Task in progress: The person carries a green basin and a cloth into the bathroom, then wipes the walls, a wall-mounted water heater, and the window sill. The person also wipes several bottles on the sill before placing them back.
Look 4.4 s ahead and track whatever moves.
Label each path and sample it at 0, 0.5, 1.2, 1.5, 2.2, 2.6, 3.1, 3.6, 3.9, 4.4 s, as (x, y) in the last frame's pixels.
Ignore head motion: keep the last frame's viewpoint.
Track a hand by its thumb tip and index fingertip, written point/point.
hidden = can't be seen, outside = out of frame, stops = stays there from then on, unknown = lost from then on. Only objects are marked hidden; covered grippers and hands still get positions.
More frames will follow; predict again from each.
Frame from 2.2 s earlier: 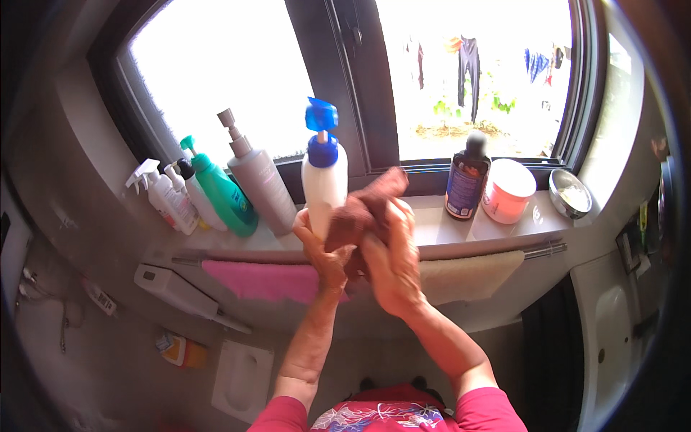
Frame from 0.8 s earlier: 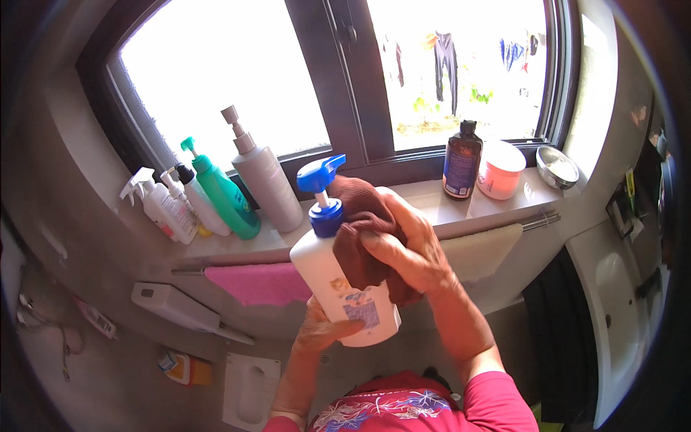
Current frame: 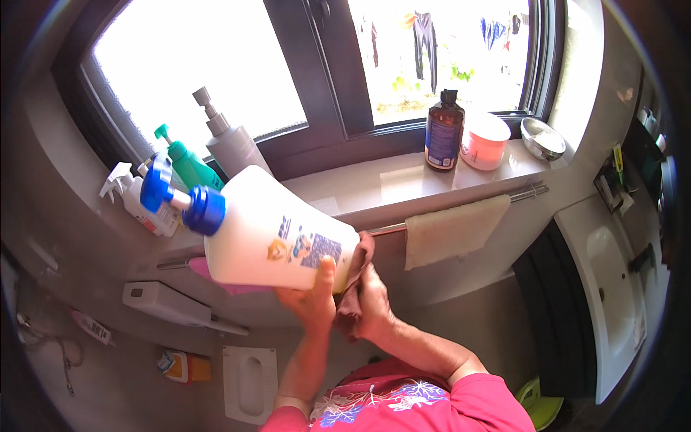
white bottle with blue pump: (275, 238) (310, 240) (307, 228) (278, 256) (286, 241) (301, 170) (310, 147) (296, 149) (292, 149) (298, 150)
brown cloth: (356, 279) (382, 255) (389, 271) (361, 284) (345, 248) (371, 262) (454, 168) (419, 169) (378, 172) (374, 176)
dark brown bottle with blue label: (444, 134) (444, 134) (444, 134) (444, 134) (444, 134) (444, 134) (443, 133) (390, 137) (349, 145) (340, 148)
left hand: (328, 262)/(282, 244) (352, 272)/(306, 251) (342, 281)/(281, 241) (347, 295)/(301, 249) (328, 290)/(294, 222) (338, 196)/(289, 160) (334, 164)/(293, 138) (319, 165)/(285, 142) (312, 166)/(275, 148) (276, 175)/(215, 185)
right hand: (365, 253)/(338, 252) (360, 294)/(379, 257) (359, 303)/(384, 242) (336, 306)/(358, 285) (339, 253)/(330, 225) (375, 267)/(370, 238) (448, 157)/(465, 140) (402, 167)/(405, 148) (363, 180)/(374, 148) (368, 191)/(378, 162)

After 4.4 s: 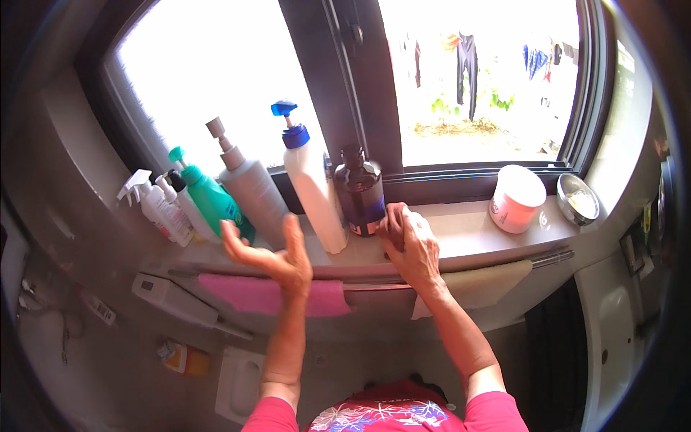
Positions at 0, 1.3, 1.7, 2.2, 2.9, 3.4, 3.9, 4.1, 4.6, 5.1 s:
brown cloth: (394, 225) (263, 317) (282, 331) (250, 334) (292, 375) (296, 333) (253, 312) (277, 324) (301, 328) (369, 320)
gray pump bottle: (256, 200) (313, 351) (275, 309) (276, 304) (239, 322) (236, 324) (257, 351) (231, 338) (229, 264) (256, 211)
left hand: (288, 218)/(224, 223) (326, 383)/(312, 333) (317, 359)/(276, 314) (312, 357)/(278, 318) (274, 345)/(246, 312) (269, 347)/(233, 315) (285, 375)/(256, 326) (261, 363)/(229, 315) (253, 270)/(197, 247) (284, 209)/(232, 193)
right hand: (386, 239)/(400, 211) (275, 291)/(271, 297) (278, 360)/(255, 338) (269, 361)/(256, 341) (301, 325)/(279, 324) (283, 352)/(285, 326) (242, 322)/(237, 319) (270, 334)/(269, 329) (303, 325)/(298, 320) (368, 318)/(365, 306)

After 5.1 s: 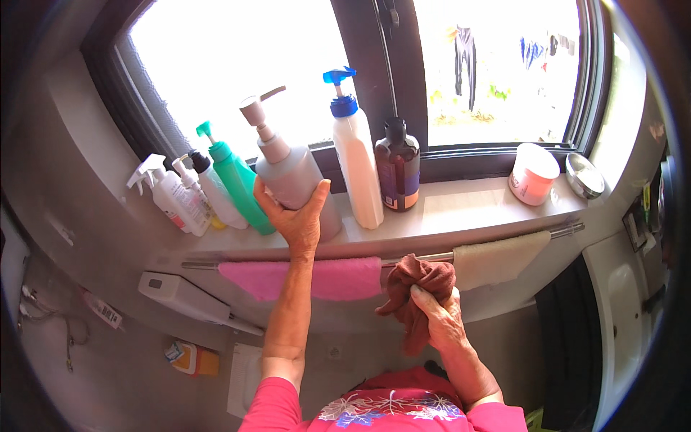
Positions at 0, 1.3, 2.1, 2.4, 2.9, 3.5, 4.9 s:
brown cloth: (416, 292) (552, 193) (487, 198) (480, 204) (431, 272) (237, 228) (322, 281)
gray pump bottle: (297, 186) (303, 175) (299, 175) (311, 178) stops
pink jar with white lid: (532, 174) (522, 173) (454, 179) (446, 179) stops
green pump bottle: (241, 188) (241, 188) (241, 188) (241, 188) (248, 182) (231, 249) (312, 338)
left hand: (324, 183)/(267, 169) (330, 203)/(284, 191) (327, 204)/(284, 191) (308, 221)/(263, 213) (281, 205)/(240, 198) (286, 292)/(237, 261) (326, 381)/(316, 326)
right hand: (415, 290)/(410, 279) (535, 192)/(545, 183) (463, 209)/(474, 196) (463, 210)/(476, 191) (406, 280)/(418, 275) (211, 221)/(223, 200) (310, 326)/(292, 278)

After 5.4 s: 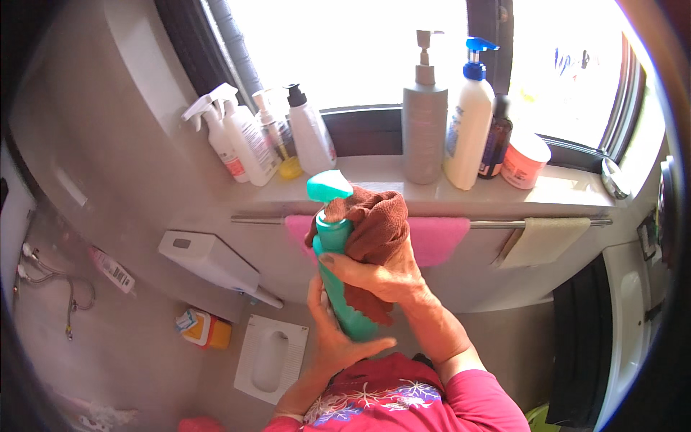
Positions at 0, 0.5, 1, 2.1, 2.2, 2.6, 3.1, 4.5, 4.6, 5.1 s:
brown cloth: (373, 232) (313, 300) (302, 223) (303, 297) (309, 295) (309, 244) (307, 280) (412, 274) stops
green pump bottle: (343, 283) (279, 252) (298, 288) (226, 251) (239, 247) (303, 293) (285, 279) (375, 135) stops
left hand: (388, 335)/(320, 271) (273, 301)/(281, 255) (275, 315)/(302, 271) (243, 278)/(234, 245) (255, 276)/(241, 252) (308, 327)/(301, 280) (290, 316)/(291, 274) (390, 157)/(356, 125) (391, 158)/(357, 125) (389, 163)/(330, 137)
right hand: (335, 264)/(329, 225) (290, 326)/(287, 298) (273, 225)/(263, 214) (283, 289)/(285, 293) (268, 301)/(285, 301) (276, 245)/(285, 244) (282, 314)/(276, 278) (402, 272)/(391, 269) (404, 269)/(392, 265) (405, 270)/(394, 262)

